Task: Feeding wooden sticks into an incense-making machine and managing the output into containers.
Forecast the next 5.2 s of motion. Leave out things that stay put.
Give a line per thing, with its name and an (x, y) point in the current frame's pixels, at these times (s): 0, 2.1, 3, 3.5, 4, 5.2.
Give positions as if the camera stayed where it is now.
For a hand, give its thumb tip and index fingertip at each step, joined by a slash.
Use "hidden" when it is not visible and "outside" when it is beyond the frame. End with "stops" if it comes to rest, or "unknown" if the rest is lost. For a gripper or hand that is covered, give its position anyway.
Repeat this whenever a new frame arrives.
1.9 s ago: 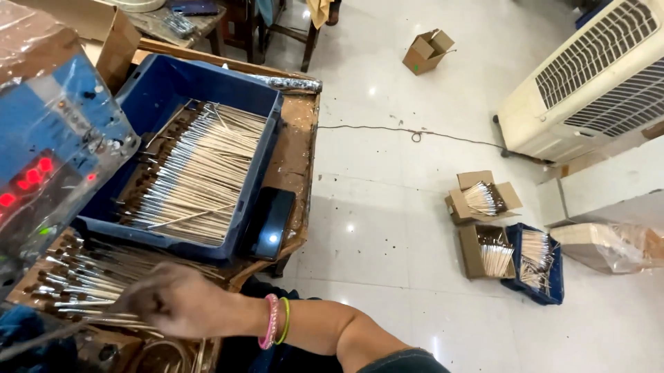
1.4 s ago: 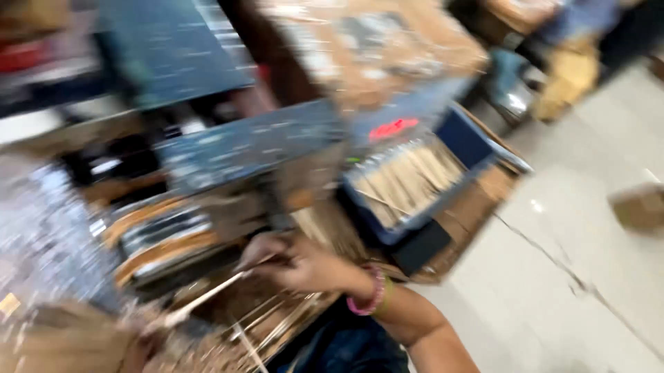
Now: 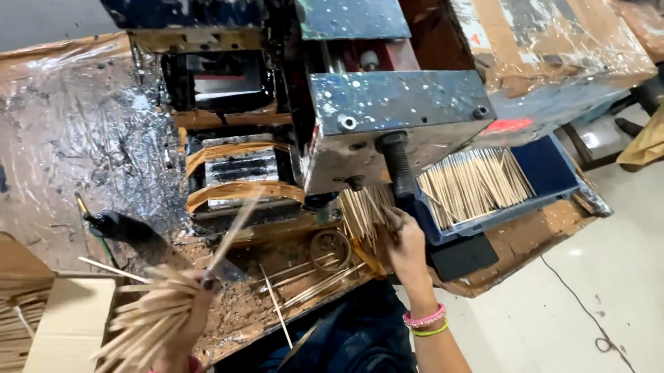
bundle of wooden brush sticks: (154, 316) hidden (100, 172) (150, 277) (225, 277) (110, 243)
wooden brush stick: hidden (323, 227) (353, 211) (368, 203) hidden hidden
wooden brush stick: hidden hidden hidden hidden (287, 271) (295, 215)
left hand: (204, 291)/(210, 281) (261, 212)/(264, 207) (170, 187)/(170, 177) (184, 281)/(180, 273) (233, 295)/(235, 292) (170, 249)/(164, 236)
right hand: (379, 224)/(385, 204) (337, 232)/(331, 224) (304, 190)/(308, 180) (372, 228)/(372, 215) (322, 256)/(315, 250) (349, 230)/(341, 215)

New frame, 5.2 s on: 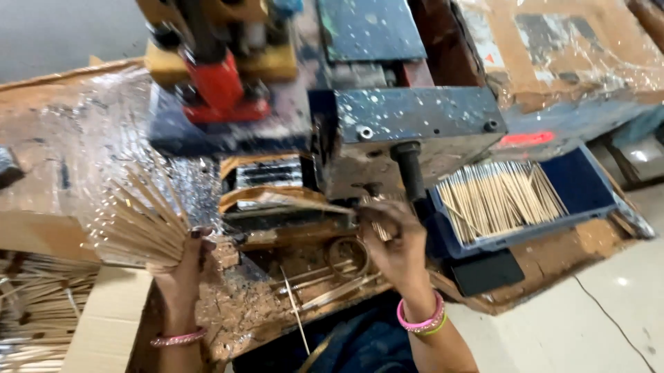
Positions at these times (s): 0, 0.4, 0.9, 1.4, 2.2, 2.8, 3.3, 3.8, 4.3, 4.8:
bundle of wooden brush sticks: (145, 223) (272, 300) (114, 166) (143, 151) (278, 282) (135, 153) (145, 154) (164, 263) (163, 203) (139, 147)
wooden brush stick: hidden (324, 245) (239, 177) hidden hidden hidden hidden hidden hidden hidden
wooden brush stick: hidden hidden hidden hidden (331, 264) (248, 173) (256, 173) (392, 208) hidden hidden
wooden brush stick: hidden hidden hidden hidden hidden hidden hidden hidden (262, 221) (252, 170)
left hand: (196, 233)/(191, 221) (271, 286)/(275, 274) (182, 174)/(183, 168) (198, 170)/(201, 165) (268, 291)/(268, 284) (191, 171)/(198, 169) (196, 174)/(203, 179) (212, 265)/(213, 259) (209, 225)/(215, 217) (195, 168)/(203, 161)
right hand: (360, 221)/(353, 206) (354, 247)/(346, 224) (310, 186)/(283, 173) (327, 190)/(318, 178) (360, 251)/(356, 231) (319, 185)/(295, 169) (314, 176)/(320, 171) (398, 223)/(400, 209) (308, 221)/(302, 216) (318, 188)/(303, 170)

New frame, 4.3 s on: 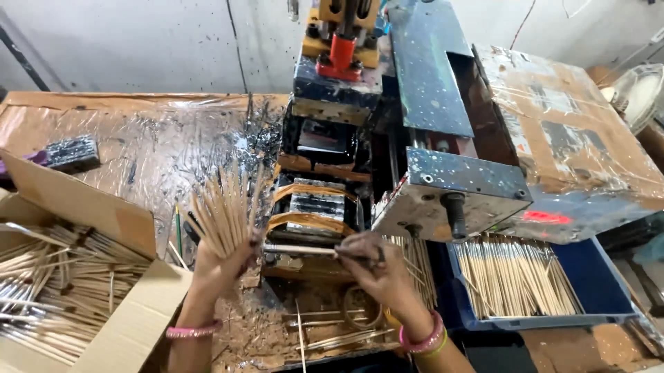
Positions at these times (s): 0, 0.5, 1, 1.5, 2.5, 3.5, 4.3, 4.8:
bundle of wooden brush sticks: (223, 216) (220, 167) (224, 215) (241, 305) (216, 164) (257, 254) (219, 165) (202, 244)
wooden brush stick: (303, 250) (302, 204) hidden hidden hidden hidden hidden hidden
wooden brush stick: hidden hidden hidden hidden hidden (322, 275) (373, 260) (403, 250)
left hand: (255, 244)/(259, 238) (256, 193)/(262, 189) (248, 233)/(249, 228) (253, 316)/(256, 308) (255, 188)/(259, 181) (275, 277)/(282, 263) (254, 187)/(260, 189) (235, 263)/(237, 262)
right hand: (342, 258)/(339, 252) (355, 232)/(345, 214) (355, 230)/(354, 222) (366, 296)/(370, 275) (351, 221)/(354, 214) (366, 277)/(361, 271) (352, 222)/(354, 209) (400, 267)/(403, 256)

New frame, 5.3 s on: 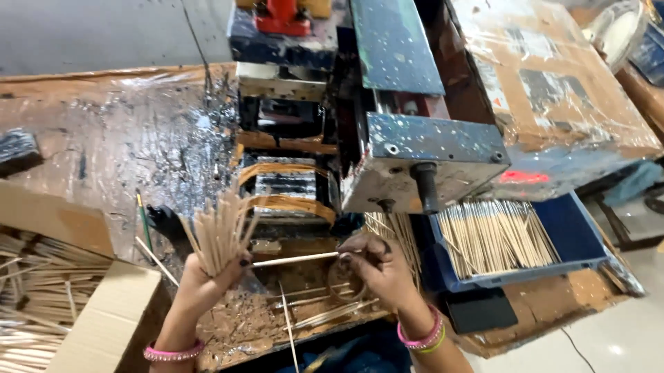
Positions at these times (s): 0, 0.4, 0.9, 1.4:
bundle of wooden brush sticks: (220, 236) (168, 149) (172, 154) (164, 248)
wooden brush stick: (297, 259) (268, 185) (270, 188) (386, 232)
left hand: (243, 262)/(249, 264) (213, 176)/(219, 173) (213, 181)/(221, 182) (203, 261)/(203, 258)
right hand: (346, 258)/(343, 252) (332, 212)/(326, 206) (322, 203)/(332, 183) (396, 250)/(398, 237)

